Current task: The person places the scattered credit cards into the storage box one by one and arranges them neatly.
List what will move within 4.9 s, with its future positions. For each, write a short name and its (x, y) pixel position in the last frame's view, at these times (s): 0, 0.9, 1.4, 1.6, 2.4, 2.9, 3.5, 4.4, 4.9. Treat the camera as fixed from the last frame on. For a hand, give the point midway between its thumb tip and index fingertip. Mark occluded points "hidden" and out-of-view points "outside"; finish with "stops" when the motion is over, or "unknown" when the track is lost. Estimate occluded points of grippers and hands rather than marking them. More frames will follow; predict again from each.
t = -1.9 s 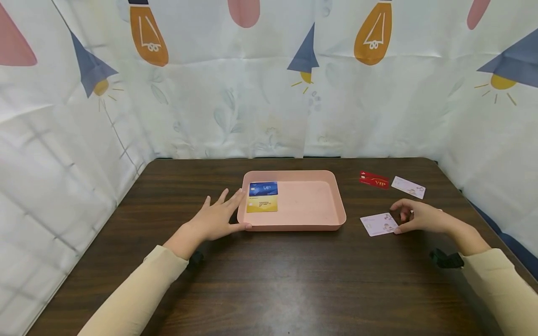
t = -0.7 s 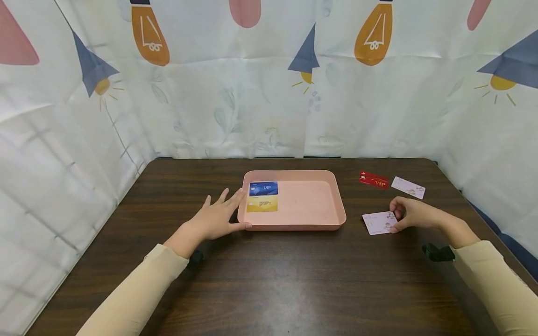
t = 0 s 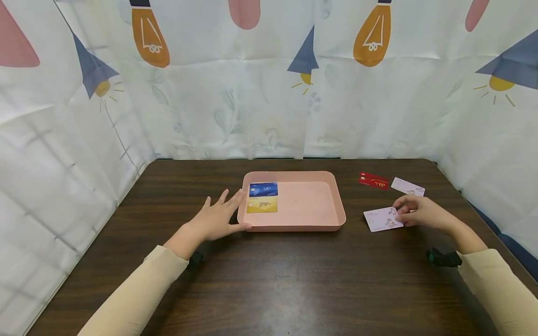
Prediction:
pale pink floral card: (383, 219) (387, 197) (365, 192) (356, 191) (309, 197) (284, 205) (271, 209) (264, 214) (262, 217)
right hand: (390, 215) (402, 196) (378, 190) (368, 189) (316, 193) (291, 200) (276, 206) (269, 210) (267, 213)

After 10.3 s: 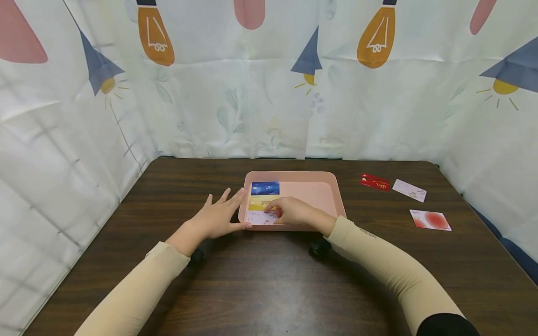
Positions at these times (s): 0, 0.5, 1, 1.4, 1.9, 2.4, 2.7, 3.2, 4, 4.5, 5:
right hand: (261, 221) (260, 221) (260, 221) (270, 208) (290, 197) (325, 185) (348, 175) (368, 174) (381, 181) (382, 185) (382, 186)

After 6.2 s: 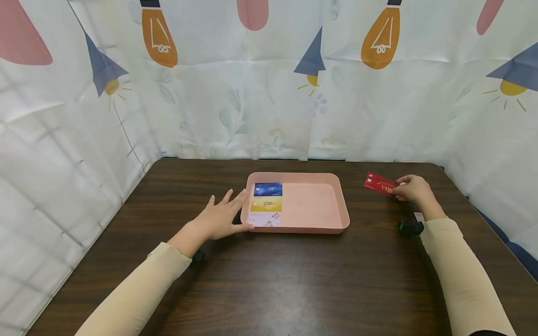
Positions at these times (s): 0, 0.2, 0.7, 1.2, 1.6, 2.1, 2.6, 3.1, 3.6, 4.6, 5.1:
red VIP card: (381, 184) (381, 184) (382, 183) (380, 175) (367, 170) (344, 172) (325, 177) (311, 181) (298, 185) (293, 188) (294, 189)
right hand: (390, 187) (391, 184) (393, 182) (388, 174) (375, 169) (352, 171) (333, 175) (319, 177) (305, 182) (299, 183) (300, 184)

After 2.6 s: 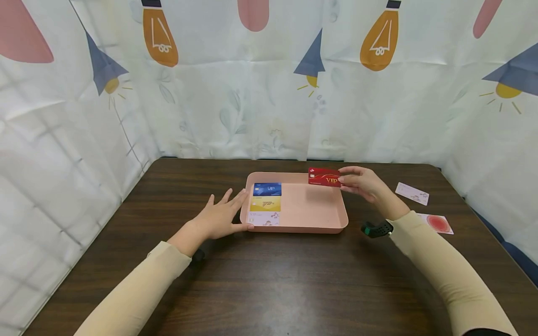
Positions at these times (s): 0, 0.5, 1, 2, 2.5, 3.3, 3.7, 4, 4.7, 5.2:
red VIP card: (324, 177) (310, 181) (297, 185) (293, 188) stops
right hand: (332, 175) (318, 177) (304, 182) (298, 183) (300, 184) (298, 186) (298, 187) stops

